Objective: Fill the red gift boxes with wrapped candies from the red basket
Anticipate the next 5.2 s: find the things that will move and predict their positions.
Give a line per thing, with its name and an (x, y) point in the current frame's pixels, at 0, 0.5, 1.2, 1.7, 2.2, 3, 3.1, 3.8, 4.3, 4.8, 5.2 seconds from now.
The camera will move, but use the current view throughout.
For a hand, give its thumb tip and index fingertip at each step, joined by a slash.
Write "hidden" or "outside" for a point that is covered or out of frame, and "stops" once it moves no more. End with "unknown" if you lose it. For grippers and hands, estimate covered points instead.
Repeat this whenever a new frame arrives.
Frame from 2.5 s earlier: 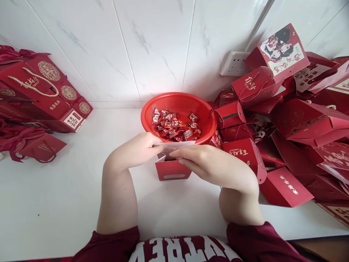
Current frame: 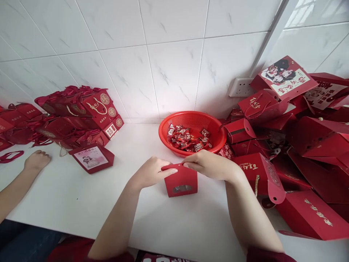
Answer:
plain red gift box with a small window: (181, 180) (140, 143) (145, 130) (148, 126) (140, 125) (120, 122) (118, 121) stops
red gift box with a pink picture panel: (92, 158) (92, 158) (92, 158) (92, 158) (92, 158) (92, 158) (92, 158) (92, 158) (92, 158) (100, 160) (121, 147)
left hand: (176, 169)/(159, 171) (135, 140)/(131, 147) (141, 126)/(142, 131) (153, 137)/(142, 133) (145, 137)/(136, 135) (122, 132)/(116, 132) (121, 131)/(116, 132) (126, 130)/(122, 129) (136, 135)/(132, 131) (104, 151)/(93, 149) (115, 143)/(108, 136)
right hand: (187, 162)/(191, 174) (202, 153)/(196, 153) (199, 149)/(194, 148) (200, 150)/(195, 148) (200, 150)/(196, 149) (198, 147)/(194, 148) (198, 147)/(194, 148) (197, 148)/(194, 148) (195, 151)/(193, 150) stops

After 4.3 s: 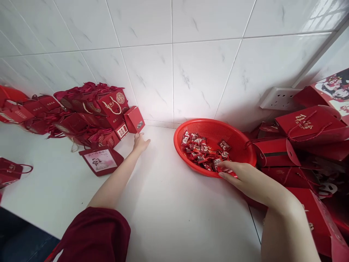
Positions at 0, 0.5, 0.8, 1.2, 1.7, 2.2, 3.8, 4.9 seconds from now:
plain red gift box with a small window: (134, 119) (134, 119) (134, 119) (131, 122) (128, 125) (71, 179) (68, 178) (72, 178)
red gift box with a pink picture panel: (101, 160) (110, 164) (133, 152) (142, 149) (142, 149) (142, 149) (134, 120) (135, 120)
left hand: (149, 138)/(144, 133) (115, 155)/(104, 151) (128, 148)/(121, 139) unknown

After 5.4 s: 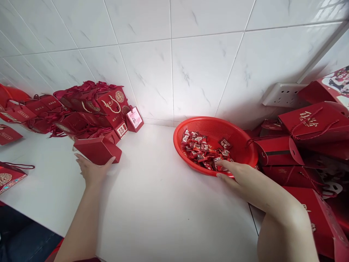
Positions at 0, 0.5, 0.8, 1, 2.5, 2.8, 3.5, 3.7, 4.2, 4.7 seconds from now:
plain red gift box with a small window: (99, 151) (131, 151) (154, 132) (168, 121) stops
red gift box with gold rope handles and white lining: (316, 218) (316, 218) (316, 218) (316, 218) (316, 218) (316, 218) (316, 218) (311, 218) (256, 243) (203, 208)
left hand: (115, 158)/(77, 155) (135, 160)/(121, 144) (152, 145)/(151, 143) (158, 140)/(156, 137) unknown

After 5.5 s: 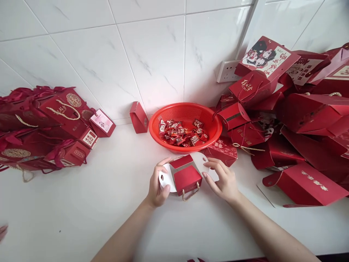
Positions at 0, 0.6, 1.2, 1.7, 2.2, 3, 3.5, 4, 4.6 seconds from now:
red gift box with gold rope handles and white lining: (184, 177) (188, 174) (189, 175) (187, 173) (190, 180) (191, 174) (194, 177) (199, 186) (189, 175)
red gift box with a pale floral print: (222, 152) (222, 152) (222, 152) (222, 152) (222, 152) (222, 152) (222, 152) (222, 152) (228, 145)
left hand: (170, 183)/(168, 174) (171, 173)/(175, 158) (175, 173)/(176, 156) (171, 170)/(174, 157) (172, 171)/(176, 158) (174, 175)/(177, 160) (174, 174)/(178, 165) (185, 178)/(185, 167) (171, 170)/(175, 168)
right hand: (205, 172)/(205, 166) (207, 173)/(198, 165) (204, 178)/(200, 171) (208, 185)/(201, 188) (203, 197)/(205, 196) (202, 189)/(206, 189) (219, 189)/(211, 182) (211, 182)/(203, 160) (211, 158)/(205, 150)

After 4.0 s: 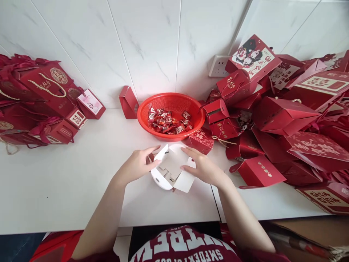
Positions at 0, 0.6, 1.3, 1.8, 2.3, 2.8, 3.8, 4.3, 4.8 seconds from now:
red gift box with gold rope handles and white lining: (172, 168) (167, 160) (167, 159) (162, 158) (167, 159) (175, 160) (172, 161) stops
red gift box with a pale floral print: (200, 141) (204, 137) (206, 149) (200, 154) stops
red and white wrapped candies: hidden hidden hidden hidden hidden (179, 122) (179, 146) (175, 146) (171, 144)
left hand: (160, 160)/(163, 152) (151, 155)/(156, 153) (150, 153)/(156, 151) (142, 156)/(151, 153) (148, 161)/(158, 156) (157, 163)/(161, 161) unknown
right hand: (182, 165)/(180, 147) (186, 147)/(184, 139) (213, 150)/(208, 146) (169, 122)/(172, 120) (174, 133)/(176, 132) (174, 126)/(178, 127) (179, 150)/(179, 149) (181, 148)/(175, 148) (175, 144)/(165, 144)

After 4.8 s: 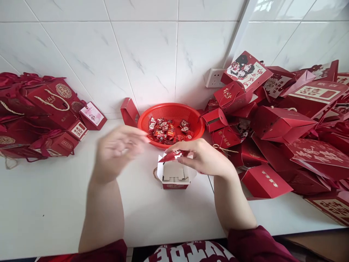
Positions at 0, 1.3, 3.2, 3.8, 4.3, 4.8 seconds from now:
red and white wrapped candies: (173, 156) (175, 144) (181, 177) stops
left hand: (152, 146)/(151, 137) (173, 148)/(175, 147) (159, 146)/(163, 146) (159, 145)/(163, 145) (161, 146)/(164, 145) (174, 144)/(173, 145)
right hand: (178, 157)/(168, 157) (179, 146)/(175, 139) (176, 136)/(178, 135) (174, 136)/(176, 135) (176, 137)/(171, 126) (175, 138)/(170, 130)

